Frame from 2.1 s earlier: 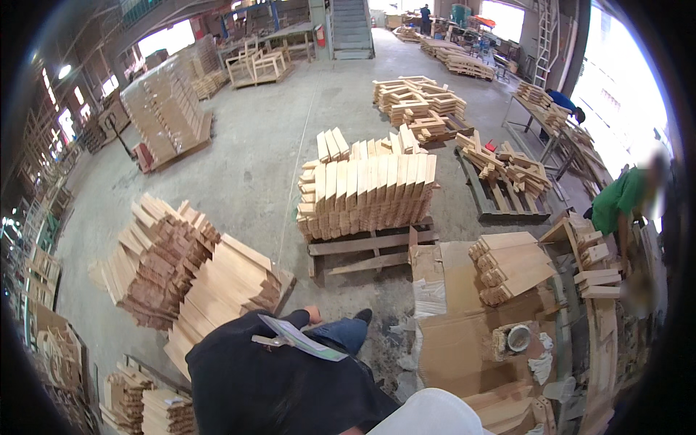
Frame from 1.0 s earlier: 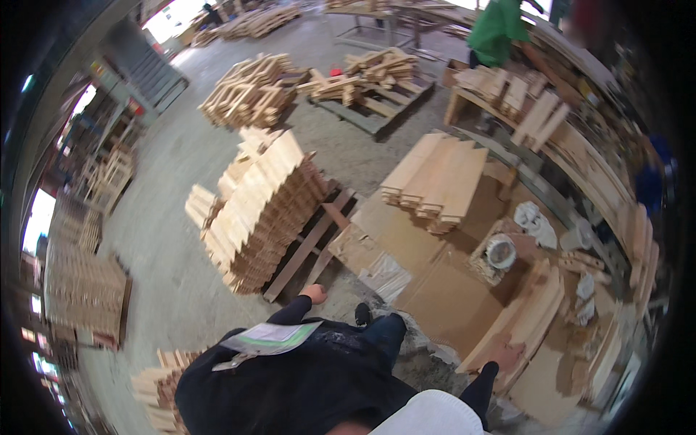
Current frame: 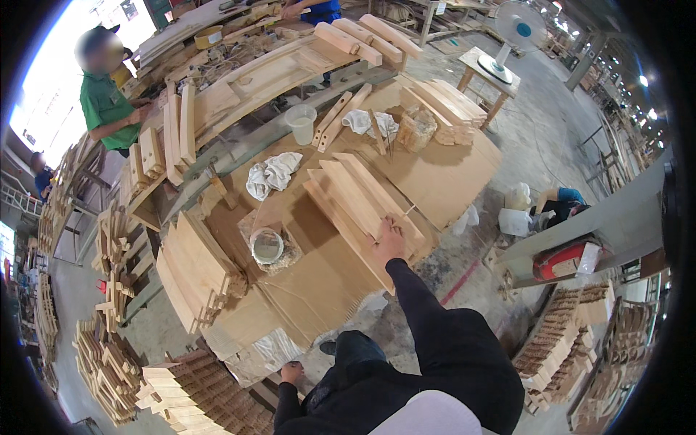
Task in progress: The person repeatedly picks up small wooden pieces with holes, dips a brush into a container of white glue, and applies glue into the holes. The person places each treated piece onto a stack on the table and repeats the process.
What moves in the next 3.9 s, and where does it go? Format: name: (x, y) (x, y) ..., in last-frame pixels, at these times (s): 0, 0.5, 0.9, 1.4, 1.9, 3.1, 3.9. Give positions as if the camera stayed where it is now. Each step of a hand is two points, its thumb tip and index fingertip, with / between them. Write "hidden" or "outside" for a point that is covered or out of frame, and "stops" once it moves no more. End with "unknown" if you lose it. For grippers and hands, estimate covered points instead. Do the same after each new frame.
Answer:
thin wooden glue brush: (405, 214) (405, 212) (405, 215) (390, 229) (339, 273) (309, 256) (311, 268)
angled wooden piece with holes: (370, 194) (370, 194) (370, 194) (369, 190) (256, 226) (259, 220) (259, 226)
left hand: (300, 360)/(304, 364) (304, 364)/(305, 366) (316, 362)/(315, 365) (337, 320)/(336, 319) (279, 233)/(268, 228) (262, 230)/(253, 215) (263, 230)/(250, 214)
right hand: (372, 235)/(387, 217) (372, 235)/(388, 215) (376, 232)/(390, 213) (378, 228)/(394, 211) (312, 290)/(310, 262) (296, 253)/(296, 253) (301, 265)/(300, 261)

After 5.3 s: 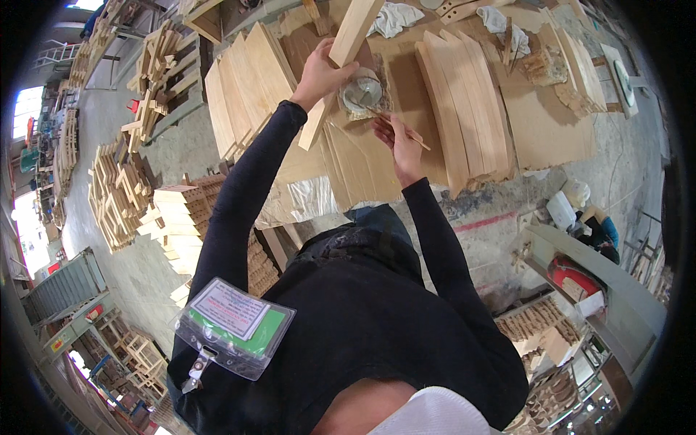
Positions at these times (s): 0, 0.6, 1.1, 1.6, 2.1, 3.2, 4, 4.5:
thin wooden glue brush: (396, 125) (397, 123) (399, 113) (401, 100) (407, 76) (355, 131) (357, 132) (360, 82)
angled wooden piece with holes: (338, 61) (338, 60) (302, 66) (247, 148) (274, 167) (285, 183) (287, 186) (298, 179)
left hand: (357, 66)/(345, 45) (355, 67)/(341, 45) (318, 79)/(310, 61) (255, 154)/(264, 141) (275, 172)/(292, 159) (290, 195)/(300, 171) (291, 198)/(299, 173) (306, 203)/(304, 165)
right hand: (395, 116)/(381, 116) (394, 114)/(383, 114) (404, 114)/(398, 109) (409, 101)/(406, 100) (428, 83)/(420, 83) (367, 129)/(376, 130) (368, 116)/(377, 128) (382, 68)/(386, 85)

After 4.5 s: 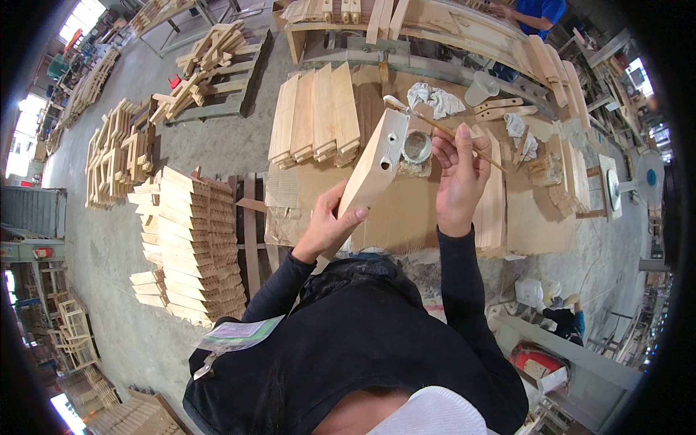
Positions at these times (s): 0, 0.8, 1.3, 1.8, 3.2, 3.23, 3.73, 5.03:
thin wooden glue brush: (448, 135) (474, 123) (479, 117) (469, 96) (384, 186) (383, 186) (370, 181) (427, 162)
angled wooden piece with holes: (361, 194) (369, 194) (364, 190) (365, 192) (338, 186) (338, 185) (334, 175) (340, 184)
left hand: (366, 212)/(365, 186) (381, 202)/(374, 178) (379, 199)/(371, 173) (378, 202)/(372, 178) (363, 196)/(350, 180) (363, 195)/(350, 180) (357, 186)/(346, 171) (354, 197)/(356, 184)
right hand: (467, 131)/(462, 143) (444, 128)/(452, 131) (454, 113)/(465, 119) (436, 97)/(447, 105) (379, 196)/(394, 205) (376, 196)/(391, 206) (365, 200)/(376, 208) (443, 156)/(452, 165)

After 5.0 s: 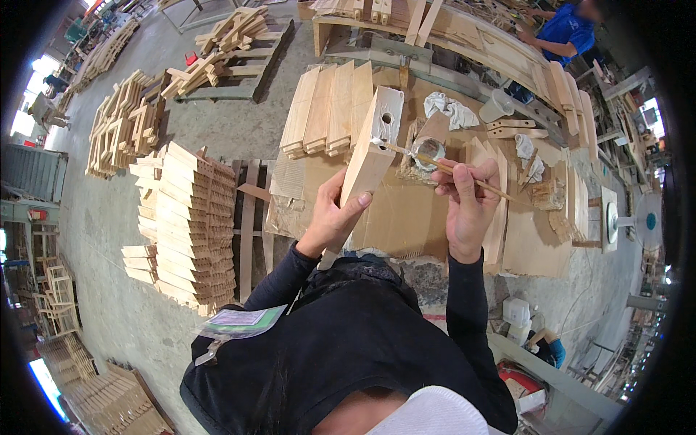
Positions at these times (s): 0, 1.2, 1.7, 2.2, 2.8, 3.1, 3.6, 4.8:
thin wooden glue brush: (446, 170) (468, 128) (490, 127) (458, 163) (458, 45) (480, 71) (493, 242) (445, 235)
angled wooden piece with holes: (360, 179) (372, 181) (364, 158) (409, 68) (453, 13) (441, 31) (441, 31) hidden
angled wooden piece with holes: hidden hidden hidden hidden hidden hidden (490, 201) (393, 147)
left hand: (368, 195)/(370, 183) (380, 203)/(375, 172) (364, 165)/(371, 163) (367, 43)/(395, 56) (303, 178)/(322, 184) (310, 173)/(328, 177) (341, 165)/(357, 173) (437, 158)/(430, 144)
right hand: (462, 166)/(468, 176) (484, 118)/(480, 134) (497, 130)/(487, 123) (424, 171)/(441, 175) (444, 38)/(452, 45) (472, 65)/(479, 67) (479, 230)/(499, 236) (437, 223)/(452, 215)

